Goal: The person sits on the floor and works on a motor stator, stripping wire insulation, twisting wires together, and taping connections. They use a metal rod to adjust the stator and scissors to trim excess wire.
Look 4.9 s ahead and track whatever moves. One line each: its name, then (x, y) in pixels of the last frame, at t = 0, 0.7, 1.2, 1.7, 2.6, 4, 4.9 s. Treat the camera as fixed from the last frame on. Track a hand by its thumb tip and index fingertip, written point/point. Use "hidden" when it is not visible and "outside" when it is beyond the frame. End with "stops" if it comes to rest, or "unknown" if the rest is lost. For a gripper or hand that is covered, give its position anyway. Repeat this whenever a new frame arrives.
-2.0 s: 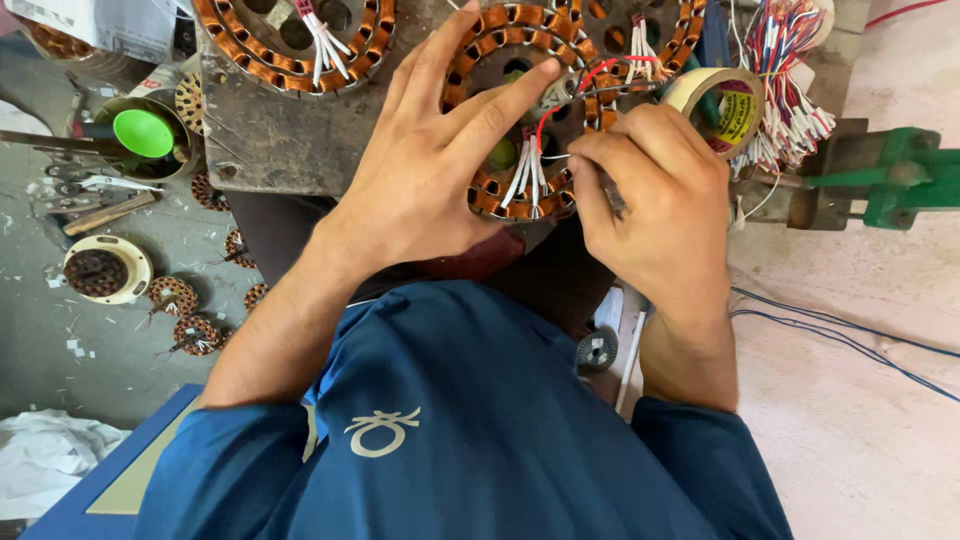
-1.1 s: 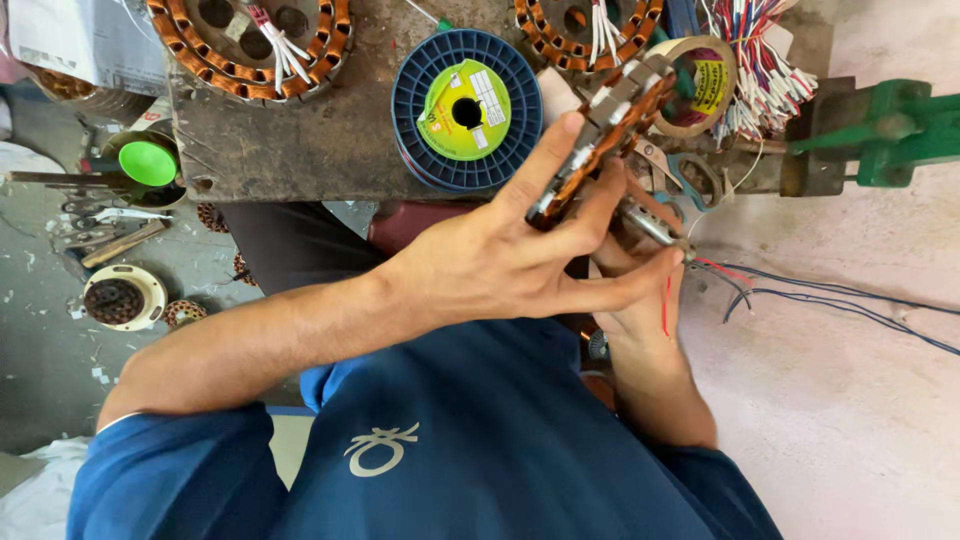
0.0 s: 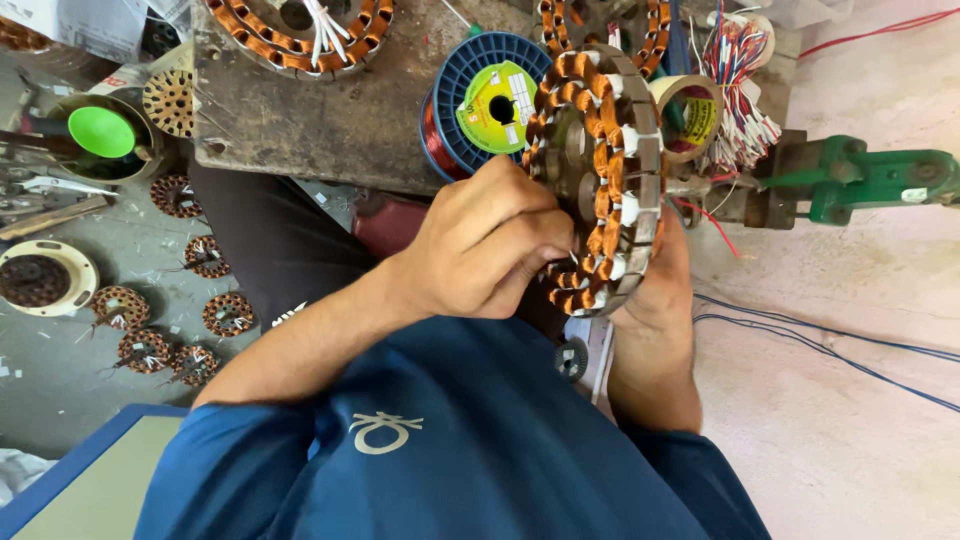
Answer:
copper-wound motor stator with shaft and lead wires: (597, 180) (474, 114) (476, 101) (493, 105) (577, 74) (555, 70) (571, 68)
thin white tying thread: (574, 258) (525, 155) hidden hidden hidden (574, 136) (634, 115)
left hand: (562, 240)/(576, 223) (463, 223)/(474, 165) (450, 229)/(473, 163) (463, 159)/(430, 93) (565, 92)/(556, 60) (566, 139)/(569, 107) (508, 86)/(519, 68)
right hand: (594, 247)/(596, 209) (494, 151)/(501, 143) (491, 150)/(490, 127) (529, 171)/(528, 158) (601, 124)/(604, 115) (585, 127)/(591, 118) (686, 109)/(697, 87)

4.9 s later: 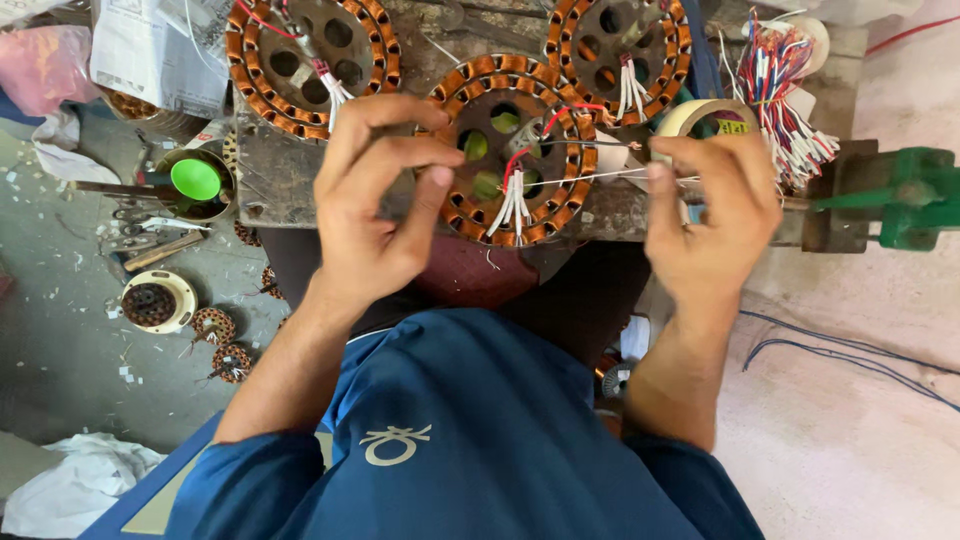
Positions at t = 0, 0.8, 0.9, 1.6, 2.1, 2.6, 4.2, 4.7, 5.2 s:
left hand: (448, 168)/(450, 156) (402, 310)/(394, 291) (413, 323)/(410, 301) (410, 342)/(405, 322) (213, 524)/(193, 528) (200, 451)/(184, 457) unknown
right hand: (659, 168)/(665, 149) (512, 188)/(510, 173) (485, 183)/(483, 168) (292, 236)/(273, 217) (312, 412)/(289, 418) (276, 361)/(251, 362) unknown

